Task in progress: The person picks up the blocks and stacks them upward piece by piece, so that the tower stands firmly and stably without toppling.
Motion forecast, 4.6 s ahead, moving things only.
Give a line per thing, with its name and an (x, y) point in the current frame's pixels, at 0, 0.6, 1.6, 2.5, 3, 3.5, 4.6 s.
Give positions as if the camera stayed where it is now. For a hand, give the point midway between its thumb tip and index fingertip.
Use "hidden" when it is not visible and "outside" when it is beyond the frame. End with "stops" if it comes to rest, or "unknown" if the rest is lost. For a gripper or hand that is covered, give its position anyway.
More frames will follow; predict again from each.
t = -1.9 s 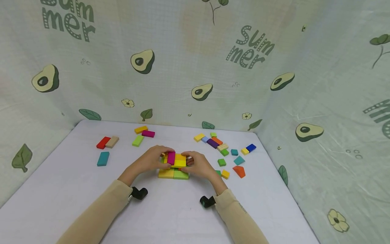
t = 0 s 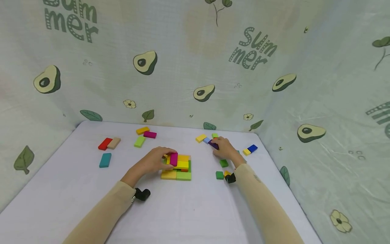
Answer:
purple rectangular block: (214, 144) (211, 148) (202, 153) (183, 160) stops
left hand: (175, 162) (175, 162) (175, 162) (175, 162) (175, 162) (176, 162) (153, 144)
right hand: (213, 147) (212, 150) (202, 154) (182, 162) stops

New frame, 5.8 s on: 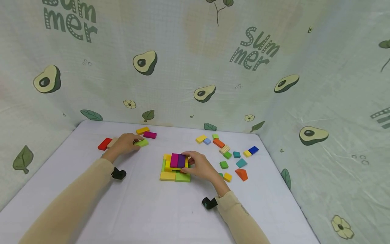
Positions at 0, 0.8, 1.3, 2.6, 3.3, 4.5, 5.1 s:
light green rectangular block: (142, 144) (166, 147) (174, 153) (178, 155) stops
left hand: (140, 145) (164, 149) (173, 155) (176, 156) (176, 159) (176, 161) (129, 152)

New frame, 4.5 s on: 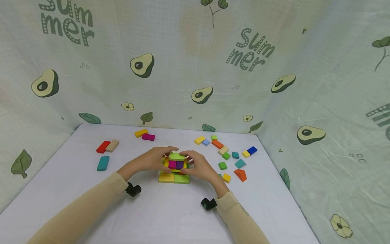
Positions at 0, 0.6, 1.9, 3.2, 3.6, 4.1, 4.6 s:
teal rectangular block: (103, 163) (103, 163) (115, 163) (175, 163) stops
left hand: (175, 162) (127, 154) (115, 165) (174, 166) (175, 166) (170, 162) (126, 141)

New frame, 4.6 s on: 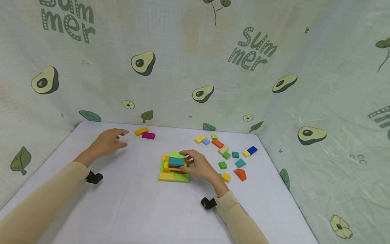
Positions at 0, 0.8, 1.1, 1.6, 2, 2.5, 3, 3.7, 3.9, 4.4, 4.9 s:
natural wood rectangular block: (115, 145) (119, 146) (123, 148) (134, 149) (156, 148) (169, 153) (176, 154) stops
left hand: (126, 139) (119, 145) (121, 149) (133, 150) (156, 151) (168, 155) (174, 156) stops

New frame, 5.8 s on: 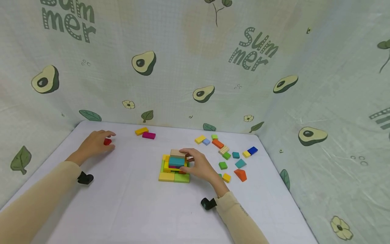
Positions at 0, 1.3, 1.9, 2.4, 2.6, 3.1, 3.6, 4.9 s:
red rectangular block: (107, 142) (140, 144) (165, 155) (174, 159) stops
left hand: (112, 142) (140, 147) (166, 158) (175, 162) (176, 163) (177, 163) (178, 163) (149, 139)

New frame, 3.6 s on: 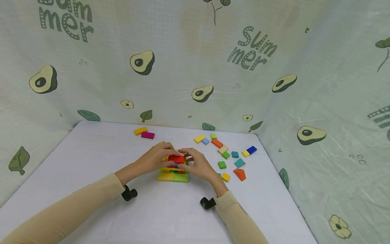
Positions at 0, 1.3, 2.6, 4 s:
magenta rectangular block: (148, 135) (149, 136) (164, 144) (177, 151)
left hand: (177, 163) (148, 138) (164, 146) (173, 152)

